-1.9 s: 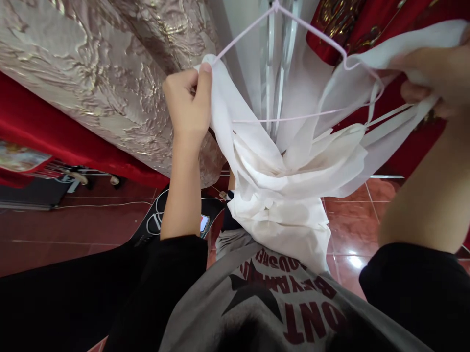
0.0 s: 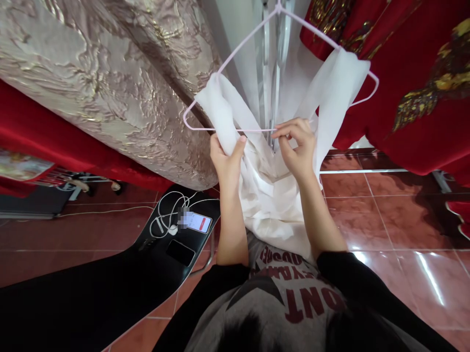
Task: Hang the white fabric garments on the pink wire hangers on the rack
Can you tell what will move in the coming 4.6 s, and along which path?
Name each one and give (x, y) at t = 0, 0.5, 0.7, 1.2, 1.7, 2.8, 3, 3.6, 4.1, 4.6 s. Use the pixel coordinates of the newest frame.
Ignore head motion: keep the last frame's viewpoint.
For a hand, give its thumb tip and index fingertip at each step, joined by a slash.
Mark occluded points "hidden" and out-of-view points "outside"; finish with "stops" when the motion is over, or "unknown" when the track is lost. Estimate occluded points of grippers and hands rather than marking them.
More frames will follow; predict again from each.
white sleeveless dress: (273, 176) (273, 178) (271, 185) (271, 181) (269, 184) (283, 184) (285, 184) (276, 190) (273, 186) (276, 184)
left hand: (244, 136)/(230, 135) (242, 139)/(240, 140) (242, 137)/(241, 138) (166, 102)/(159, 76) (152, 119)/(151, 107) (220, 124)/(229, 134) (219, 122)/(230, 134) (229, 128)/(233, 132) (163, 95)/(170, 103) (226, 84)/(215, 95)
right hand: (283, 134)/(273, 140) (282, 136)/(273, 142) (284, 137)/(275, 143) (283, 139)/(274, 146) (286, 137)/(277, 144) (342, 102)/(333, 114) (422, 53)/(412, 29) (299, 120)/(307, 102) (304, 118)/(309, 110) (303, 122)/(305, 108)

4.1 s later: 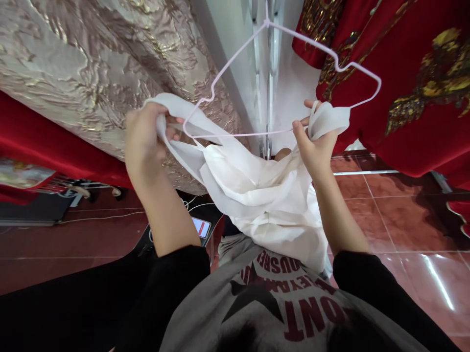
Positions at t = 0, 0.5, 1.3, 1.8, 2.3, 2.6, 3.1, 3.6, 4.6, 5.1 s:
white sleeveless dress: (268, 191) (271, 188) (272, 185) (275, 183) (276, 188) (275, 186) (273, 193) (280, 189) (283, 183) (284, 182)
pink wire hanger: (275, 88) (274, 84) (268, 83) (273, 79) (275, 84) (273, 85) (263, 87) (265, 91) (263, 91) (260, 90)
left hand: (160, 105)/(166, 113) (220, 94)/(209, 105) (214, 103)/(195, 115) (213, 107)/(209, 92) (206, 105)/(212, 111) (167, 111)/(167, 90) (230, 136)/(227, 126) (230, 134)/(235, 139) stops
right hand: (296, 124)/(301, 117) (295, 129)/(297, 114) (334, 86)/(352, 86) (347, 15)/(337, 58) (281, 125)/(275, 126) (279, 127)/(274, 129) (269, 136)/(262, 129) (299, 105)/(344, 81) (379, 62)/(370, 45) (398, 41)/(382, 65)

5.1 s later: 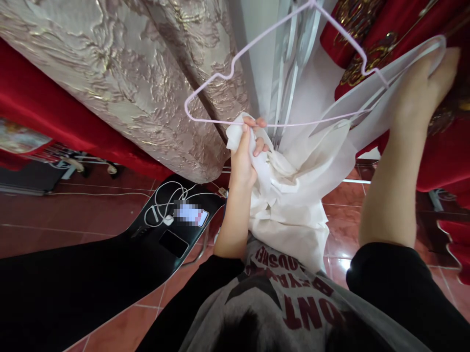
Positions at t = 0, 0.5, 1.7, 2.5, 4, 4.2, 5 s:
white sleeveless dress: (294, 181) (290, 191) (293, 205) (294, 206) (282, 195) (281, 195) (277, 193)
pink wire hanger: (294, 78) (300, 77) (290, 67) (290, 67) (296, 64) (300, 68) (301, 79)
left hand: (245, 123)/(254, 128) (246, 119)/(252, 123) (296, 148)/(292, 149) (293, 146)/(299, 142) (245, 155)/(242, 151) (220, 152)/(216, 135) (200, 73)/(210, 25)
right hand: (438, 49)/(415, 72) (419, 90)/(383, 124) (296, 153)/(294, 159) (295, 155)/(295, 162) (284, 100)/(280, 104) (298, 98)/(295, 105) (302, 119)/(301, 120)

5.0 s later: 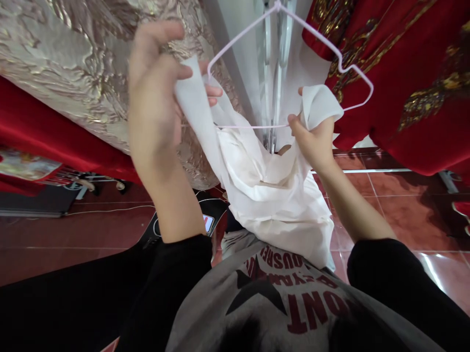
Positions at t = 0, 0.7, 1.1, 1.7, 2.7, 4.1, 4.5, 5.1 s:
white sleeveless dress: (273, 192) (287, 185) (287, 180) (289, 179) (278, 180) (280, 179) (283, 177) (278, 180)
left hand: (185, 87)/(187, 41) (218, 81)/(231, 70) (215, 80)/(230, 66) (213, 84)/(225, 71) (229, 108)/(218, 68) unknown
right hand: (290, 117)/(290, 118) (382, 102)/(385, 103) unknown

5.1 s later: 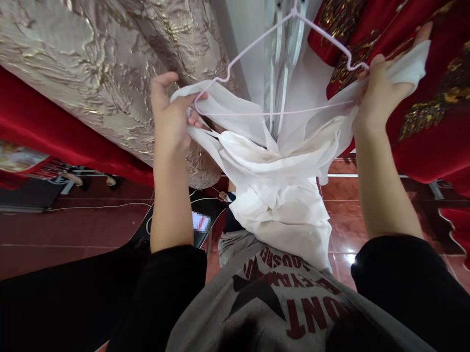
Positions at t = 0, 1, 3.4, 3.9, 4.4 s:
white sleeveless dress: (281, 181) (284, 198) (289, 176) (289, 178) (285, 180)
pink wire hanger: (290, 74) (277, 69) (293, 75) stops
left hand: (190, 101)/(175, 82) (237, 163)/(244, 164) (227, 87)/(233, 93) (231, 86)/(239, 94) (233, 87)/(240, 87)
right hand: (370, 65)/(420, 20) (288, 105)/(283, 99) unknown

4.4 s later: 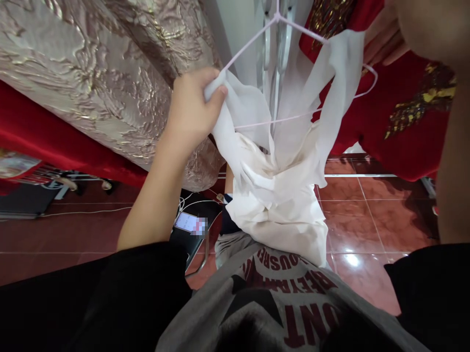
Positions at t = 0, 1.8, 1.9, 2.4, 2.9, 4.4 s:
white sleeveless dress: (278, 182) (278, 191) (280, 191) (284, 189) (283, 193) (275, 196)
pink wire hanger: (283, 80) (260, 84) (264, 85) (268, 87) (273, 86) (274, 85)
left hand: (224, 91)/(230, 92) (234, 118)/(239, 127) (236, 119)/(241, 129) (241, 122)/(245, 132) (245, 124)/(250, 131) (245, 124)/(249, 130)
right hand: outside/(362, 46) (333, 113)/(333, 122) (346, 110)/(346, 120) (374, 109)/(374, 114) (325, 161)/(325, 163) (272, 116)/(270, 120)

